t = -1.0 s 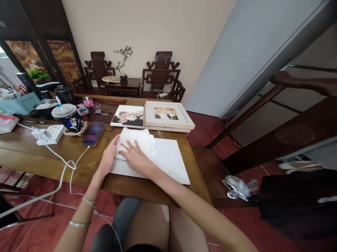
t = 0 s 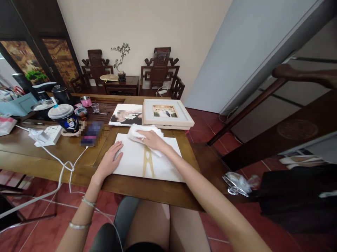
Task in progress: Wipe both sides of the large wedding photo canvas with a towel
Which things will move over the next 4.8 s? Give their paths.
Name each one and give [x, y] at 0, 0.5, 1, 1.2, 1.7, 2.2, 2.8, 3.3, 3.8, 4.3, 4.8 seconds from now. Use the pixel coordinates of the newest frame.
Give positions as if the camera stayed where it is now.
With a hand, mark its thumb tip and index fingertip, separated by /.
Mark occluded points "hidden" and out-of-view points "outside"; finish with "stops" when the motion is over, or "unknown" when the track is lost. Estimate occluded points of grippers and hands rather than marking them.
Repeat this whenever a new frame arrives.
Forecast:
white towel: [146, 137] [179, 173] [170, 140] [172, 146] [180, 169] [173, 148] [170, 146] [162, 163] [157, 143] [154, 176] [149, 142]
right hand: [142, 139]/[135, 134] [194, 199]/[172, 194] [169, 146]/[159, 145] [173, 156]/[162, 153] [189, 185]/[172, 181] [173, 163]/[160, 158] [171, 157]/[159, 151] [165, 187]/[145, 182] [156, 155]/[143, 151] [152, 200]/[137, 195] [138, 150]/[131, 144]

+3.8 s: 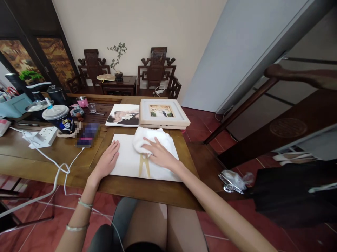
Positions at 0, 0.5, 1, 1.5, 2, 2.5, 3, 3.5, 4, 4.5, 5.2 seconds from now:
white towel: [154, 143] [150, 176] [145, 142] [140, 169] [129, 147] [140, 153] [133, 136] [171, 154] [166, 145] [172, 159] [160, 141]
left hand: [119, 153]/[121, 143] [119, 153]/[121, 144] [118, 152]/[122, 144] [118, 152]/[122, 144] [105, 146]/[110, 137] [119, 152]/[122, 145] stops
right hand: [152, 155]/[140, 151] [149, 200]/[133, 195] [134, 151]/[128, 144] [144, 193]/[129, 187] [119, 160]/[112, 157] [145, 168]/[133, 167] [125, 139]/[121, 140] [171, 166]/[162, 166] [163, 151]/[157, 150] [172, 169]/[163, 164] [150, 145]/[143, 145]

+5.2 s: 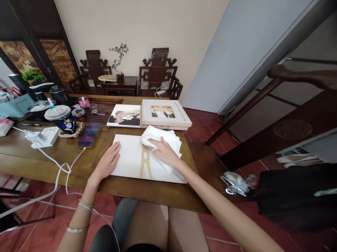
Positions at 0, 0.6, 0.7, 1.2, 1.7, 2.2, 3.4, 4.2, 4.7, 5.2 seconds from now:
white towel: [161, 142] [161, 163] [158, 146] [156, 173] [150, 140] [151, 172] [142, 147] [143, 150] [133, 137] [173, 152]
right hand: [151, 146]/[144, 145] [168, 177]/[149, 166] [165, 161]/[146, 151] [163, 198]/[139, 191] [152, 152]/[136, 145] [162, 197]/[138, 193] [144, 161]/[130, 155] [149, 163]/[136, 161] [132, 144]/[121, 143] [180, 167]/[163, 160]

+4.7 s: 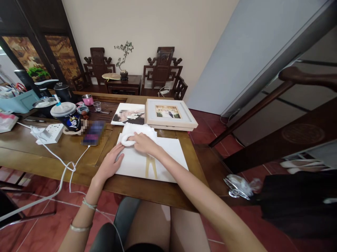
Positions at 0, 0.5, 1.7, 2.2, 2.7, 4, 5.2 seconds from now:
white towel: [138, 136] [179, 153] [181, 173] [172, 141] [181, 174] [169, 145] [148, 153]
right hand: [137, 144]/[126, 142] [185, 168]/[168, 160] [196, 201]/[169, 194] [174, 153]/[159, 147] [202, 196]/[178, 195] [166, 155]/[152, 147] [142, 170]/[130, 165]

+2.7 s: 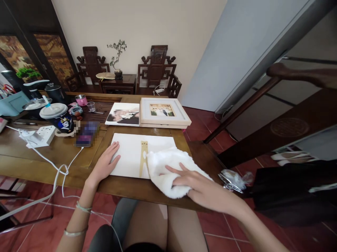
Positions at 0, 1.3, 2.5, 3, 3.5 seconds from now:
white towel: [175, 172] [164, 144] [142, 153] [139, 153] [128, 161]
left hand: [121, 156]/[121, 144] [121, 155]/[121, 144] [118, 154]/[121, 145] [118, 154]/[121, 145] [104, 147]/[110, 137]
right hand: [195, 193]/[173, 193] [160, 154]/[147, 146] [136, 170]/[125, 165] [148, 170]/[129, 168] [124, 180]/[113, 181]

